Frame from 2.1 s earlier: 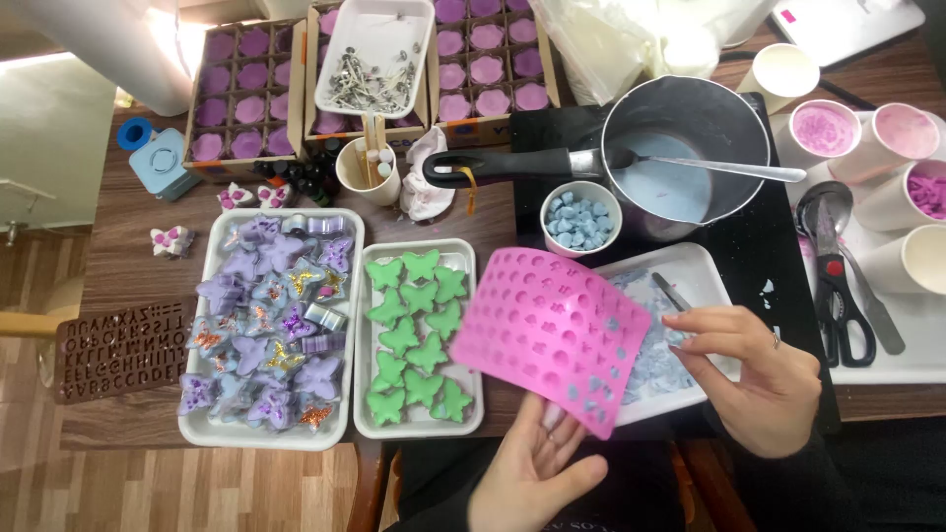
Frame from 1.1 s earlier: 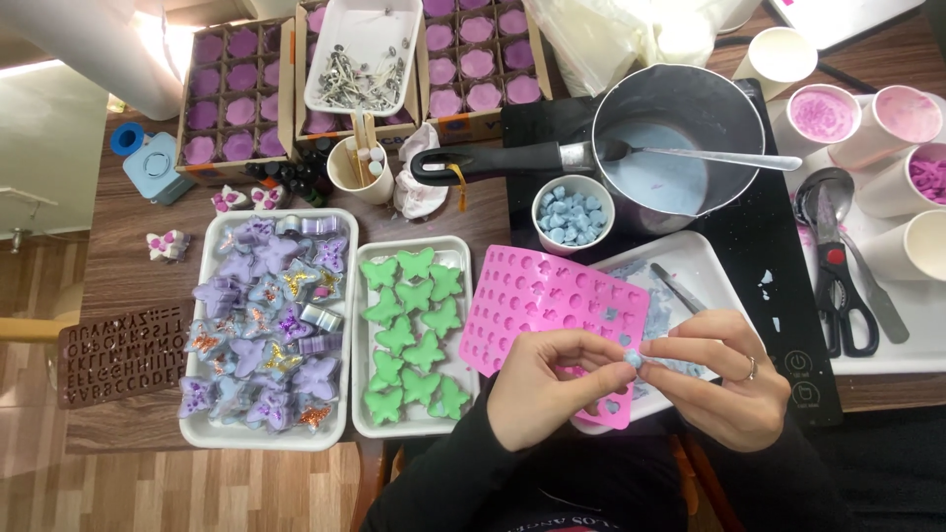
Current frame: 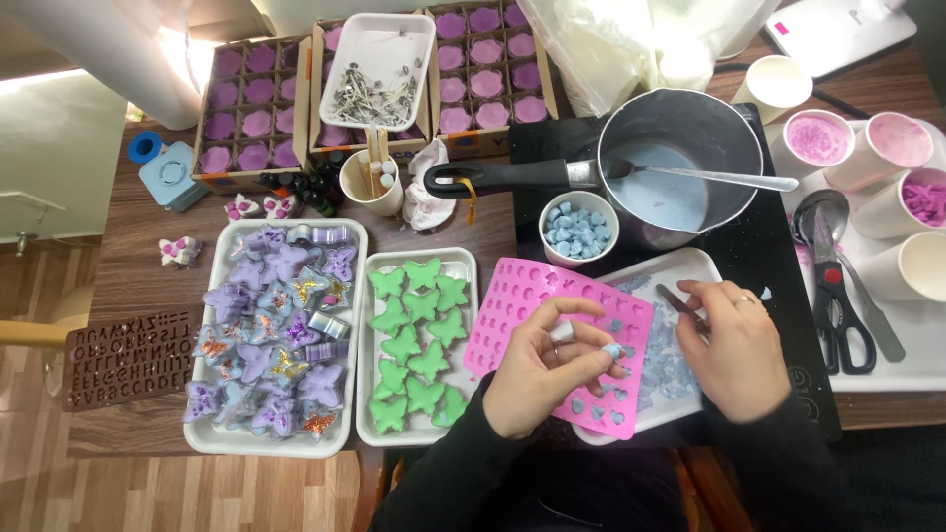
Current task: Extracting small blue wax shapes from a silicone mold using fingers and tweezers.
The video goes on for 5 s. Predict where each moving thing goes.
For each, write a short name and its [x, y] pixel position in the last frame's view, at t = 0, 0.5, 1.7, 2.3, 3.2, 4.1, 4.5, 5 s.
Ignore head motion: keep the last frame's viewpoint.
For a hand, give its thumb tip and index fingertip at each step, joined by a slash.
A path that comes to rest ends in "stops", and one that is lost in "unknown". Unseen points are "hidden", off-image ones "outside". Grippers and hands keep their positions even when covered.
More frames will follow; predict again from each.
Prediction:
metal tweezers: [684, 310] [725, 322] [712, 346] [702, 358] [695, 347] [717, 353] [713, 359] [704, 355]
small blue wax shape: [613, 350] [603, 342] [622, 342] [625, 344] [623, 340] [636, 348] stops
left hand: [603, 356]/[604, 315] [609, 363]/[624, 333] [613, 353]/[611, 323] [617, 352]/[612, 322] [615, 348]/[618, 317] [625, 362]/[599, 306] [625, 366]/[599, 310] [624, 359]/[604, 314]
right hand: [683, 315]/[684, 286] [731, 333]/[723, 315] [700, 349]/[683, 329] [694, 354]/[679, 340] [697, 342]/[678, 328] [696, 351]/[691, 340] [702, 356]/[696, 332] [695, 349]/[686, 335]

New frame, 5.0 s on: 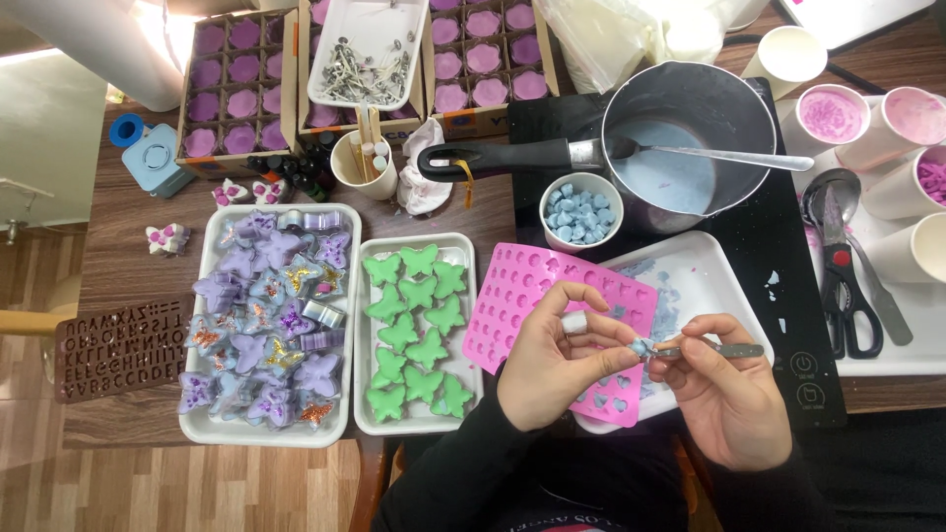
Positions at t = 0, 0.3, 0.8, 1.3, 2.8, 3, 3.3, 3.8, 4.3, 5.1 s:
metal tweezers: [709, 352] [703, 348] [688, 348] [734, 354] [725, 348] [720, 345] [716, 343] [692, 344] [713, 348] [738, 314]
small blue wax shape: [641, 349] [643, 352] [644, 355] [636, 342] [630, 341] [631, 344] [633, 347] [637, 352] [636, 344] [610, 318]
left hand: [627, 356]/[606, 309] [630, 359]/[611, 316] [629, 363]/[612, 319] [633, 363]/[631, 333] [625, 354]/[587, 312] [624, 357]/[589, 317] [622, 357]/[593, 320] [623, 358]/[594, 321] [623, 354]/[592, 318] [608, 334]/[621, 305]
right hand: [699, 345]/[691, 330] [697, 344]/[683, 332] [686, 344]/[670, 335] [716, 353]/[713, 328] [709, 345]/[703, 320] [705, 345]/[696, 320] [709, 344]/[699, 320] [699, 338]/[685, 324] [712, 347]/[704, 322] [711, 316]/[718, 292]

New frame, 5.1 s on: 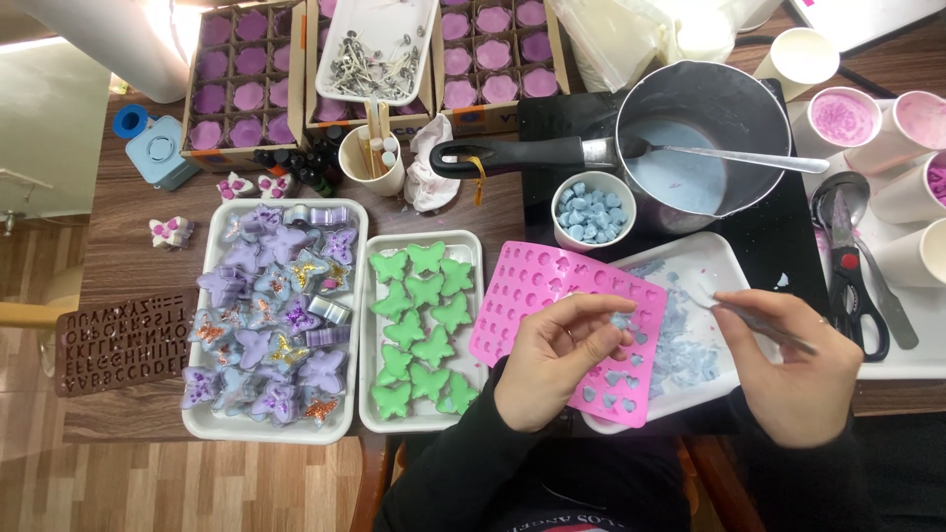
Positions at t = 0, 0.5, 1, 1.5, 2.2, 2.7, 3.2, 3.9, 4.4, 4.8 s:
pink silicone mold: [568, 331] [568, 331] [568, 331] [568, 331] [565, 329] [567, 323] [560, 309] [545, 303] [555, 305] [557, 317]
metal tweezers: [757, 321] [701, 297] [675, 323] stops
white tray with blue wax scraps: [676, 330] [676, 330] [676, 330] [676, 330] [676, 330] [676, 330] [666, 328] [640, 325] [650, 326] [650, 326]
small blue wax shape: [619, 321] [617, 340] [627, 350] [604, 226] hidden hidden hidden hidden hidden hidden
small blue wax shape: hidden hidden hidden [585, 399] [585, 391] [585, 385] [575, 364] [569, 352] [587, 354] [624, 343]
small blue wax shape: [626, 313] [626, 313] [626, 313] [626, 313] [626, 309] [621, 306] [615, 302] [595, 294] [609, 291] [614, 298]
left hand: [617, 337]/[630, 307] [617, 361]/[620, 329] [619, 366]/[618, 344] [594, 358]/[590, 327] [570, 408]/[564, 410] [559, 405]/[564, 400] [574, 385]/[565, 364] [552, 361]/[514, 359] [557, 372]/[514, 378] [555, 385]/[542, 391]
right hand: [720, 319]/[727, 296] [716, 335]/[681, 299] [673, 384]/[653, 334] [618, 239]/[612, 221] [646, 369]/[644, 332] [613, 371]/[617, 318] [594, 381]/[591, 351] [574, 368]/[568, 331] [585, 366]/[595, 340] [621, 350]/[633, 332]

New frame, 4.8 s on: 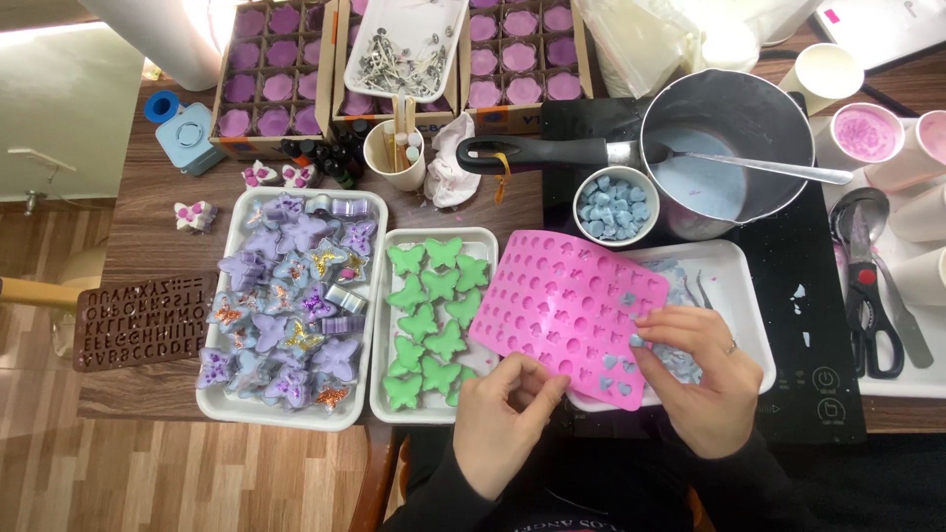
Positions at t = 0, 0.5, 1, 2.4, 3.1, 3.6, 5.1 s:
metal tweezers: [696, 296] [696, 296] [695, 285] [648, 322] [682, 322] [697, 313] [709, 339]
small blue wax shape: [636, 341] [609, 355] [590, 345] [596, 327] [599, 328] [606, 330] [613, 333]
left hand: [564, 382]/[550, 387] [606, 366]/[607, 349] [589, 357]/[587, 340] [593, 346]/[595, 314] [598, 345]/[600, 319] [602, 346]/[605, 322] [603, 348]/[608, 325]
right hand: [632, 350]/[645, 331] [612, 360]/[625, 349] [670, 329]/[680, 295] [642, 334]/[637, 296] [667, 328]/[657, 308] [689, 312]/[675, 300] [693, 335]/[691, 321]

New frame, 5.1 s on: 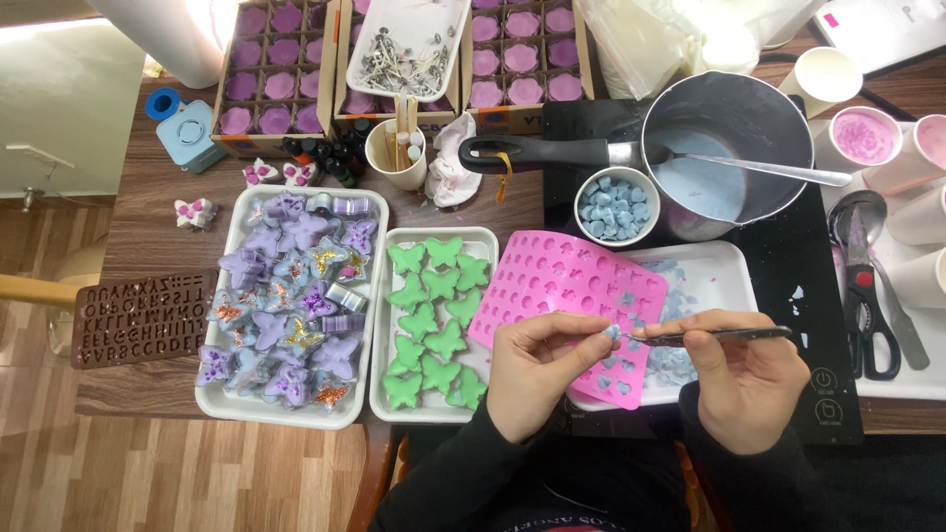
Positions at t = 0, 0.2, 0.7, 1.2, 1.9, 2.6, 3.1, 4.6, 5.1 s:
metal tweezers: [709, 335] [710, 331] [716, 324] [703, 319] [706, 333] [726, 322] [715, 328] [721, 299] [691, 303]
left hand: [602, 346]/[607, 323] [607, 348]/[611, 327] [605, 350]/[611, 327] [608, 354]/[615, 332] [606, 356]/[611, 335] [598, 341]/[609, 318] [611, 351]/[620, 328] [607, 219]/[603, 208] [605, 352]/[601, 328]
right hand: [691, 333]/[689, 319] [691, 327]/[687, 315] [701, 325]/[695, 311] [698, 319]/[684, 308] [692, 328]/[686, 319] [693, 321]/[698, 305] [699, 329]/[691, 316] [704, 301]/[729, 282] [655, 334]/[662, 311]

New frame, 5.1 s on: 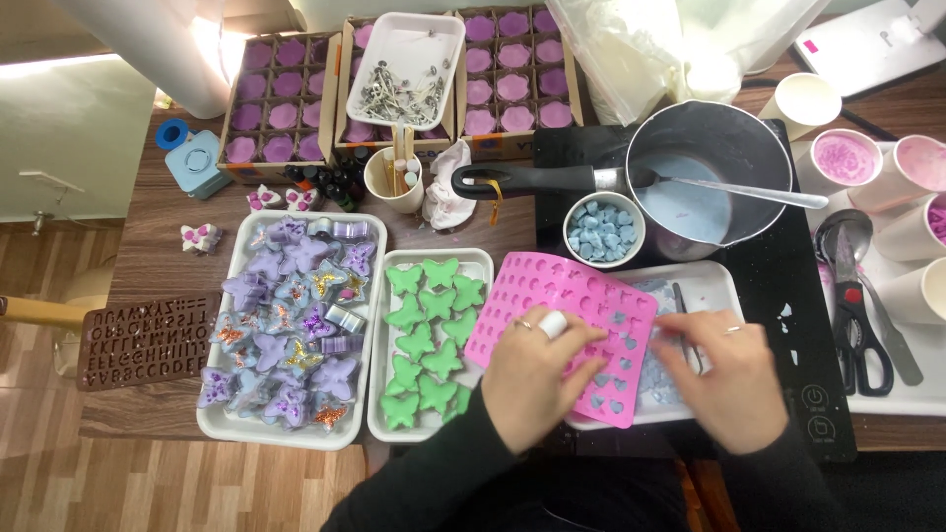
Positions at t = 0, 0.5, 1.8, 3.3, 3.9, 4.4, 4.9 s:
metal tweezers: [686, 324] [686, 324] [686, 324] [686, 324] [714, 309] [738, 336] [725, 365]
small blue wax shape: [619, 316] [615, 315] [623, 317] [644, 353] [632, 351] [637, 342] [639, 348]
left hand: [604, 365]/[600, 341] [602, 378]/[599, 346] [626, 329]/[615, 301] [651, 373]/[647, 345] [630, 363]/[630, 342] [630, 360]/[633, 345] [637, 362]/[633, 335]
right hand: [653, 347]/[659, 324] [654, 350]/[669, 303] [657, 316]/[653, 292] [672, 357]/[672, 338] [711, 323]/[721, 311] [700, 351]/[711, 323] [682, 363]/[697, 338]

